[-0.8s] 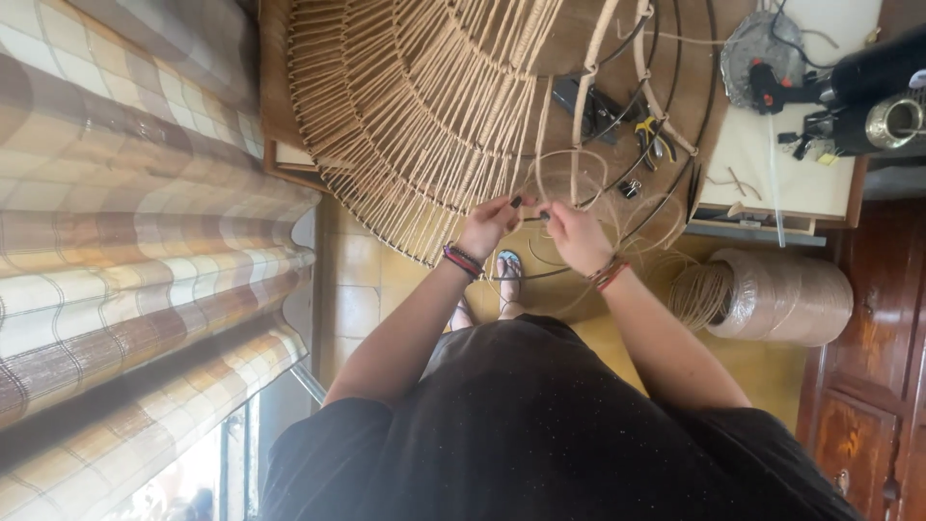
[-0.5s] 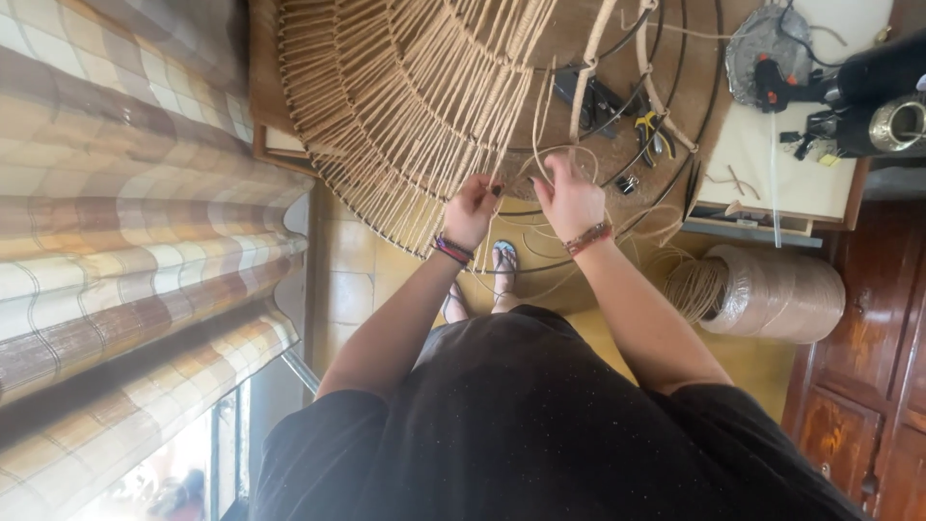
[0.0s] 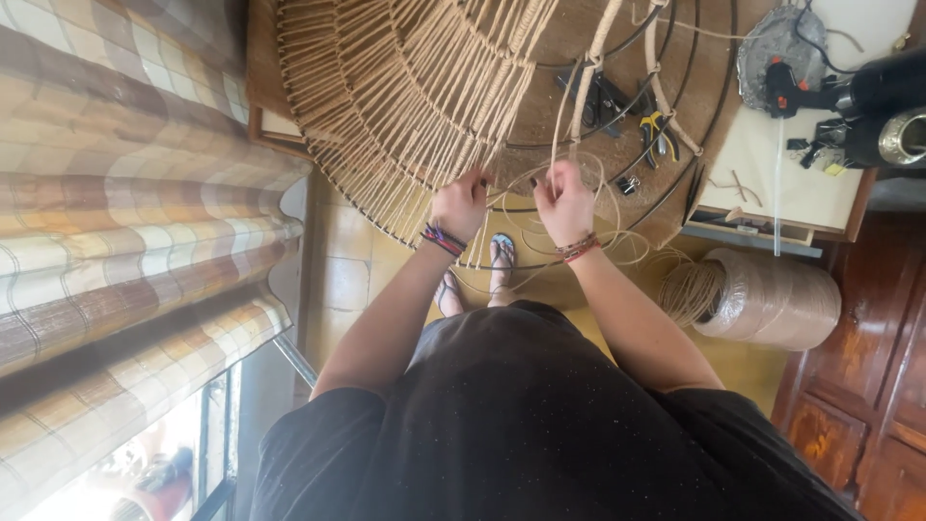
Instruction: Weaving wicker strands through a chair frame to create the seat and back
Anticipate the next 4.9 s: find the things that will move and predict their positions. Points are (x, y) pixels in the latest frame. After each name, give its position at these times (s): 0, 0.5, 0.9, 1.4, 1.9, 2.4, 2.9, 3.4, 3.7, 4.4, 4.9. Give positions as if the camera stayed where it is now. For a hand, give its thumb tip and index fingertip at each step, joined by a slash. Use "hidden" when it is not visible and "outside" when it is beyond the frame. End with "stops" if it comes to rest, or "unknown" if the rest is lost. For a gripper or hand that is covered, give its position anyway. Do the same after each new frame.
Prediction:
loose tan wicker strand: (521, 179) (542, 201) (542, 209) (529, 211) (538, 206) (523, 200) (526, 206) (535, 213) (521, 203) (520, 185) (519, 196)
left hand: (483, 186)/(487, 184) (529, 206)/(535, 194) (528, 224)/(531, 217) (524, 216)/(512, 211) (526, 201)/(511, 206) (514, 197)/(511, 208) (491, 195)/(497, 208) (501, 186)/(518, 195) (503, 194)/(513, 212) (487, 187)/(492, 211) (508, 195)/(501, 203)
right hand: (531, 183)/(541, 173) (560, 185)/(556, 181) (556, 203)/(567, 180) (531, 212)/(529, 216) (548, 194)/(546, 203) (519, 170)/(535, 135) (554, 187)/(554, 159) (536, 236)/(537, 238) (531, 225)/(526, 213) (542, 158)/(539, 161) (526, 189)/(517, 173)

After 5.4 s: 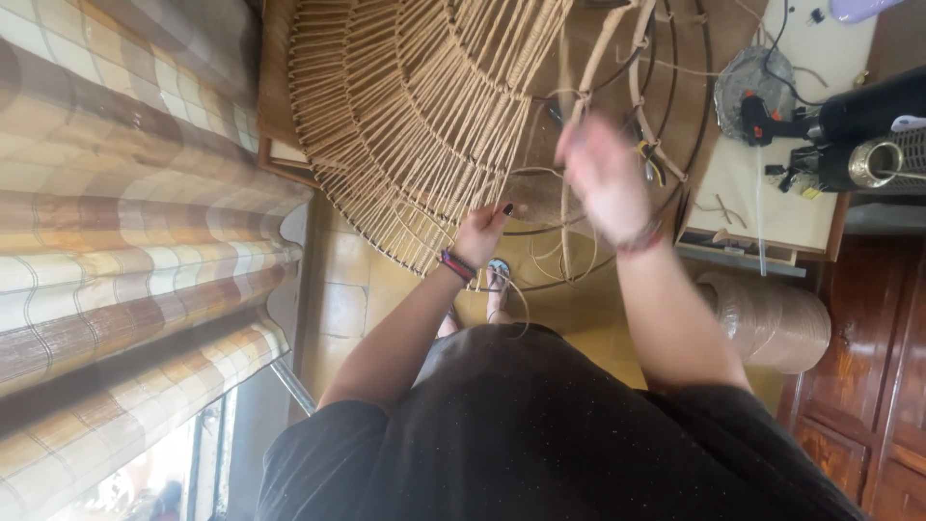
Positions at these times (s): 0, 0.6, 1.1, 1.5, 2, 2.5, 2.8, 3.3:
loose tan wicker strand: (530, 177) (522, 236) (495, 193) (518, 305) (519, 280) (519, 294) (522, 228) (514, 244)
left hand: (504, 215)/(510, 217) (491, 215)/(499, 215) (494, 218)/(514, 217) (509, 209)/(525, 231) (508, 217)/(514, 236) (504, 214)/(503, 242) (503, 231)/(489, 218) (483, 224)/(498, 182)
right hand: (574, 144)/(564, 155) (561, 259)/(578, 264) (535, 117)/(527, 133) (530, 313)/(536, 320) (538, 293)/(541, 296) (533, 292)/(533, 299) (573, 214)/(543, 202) (578, 158)/(545, 152)

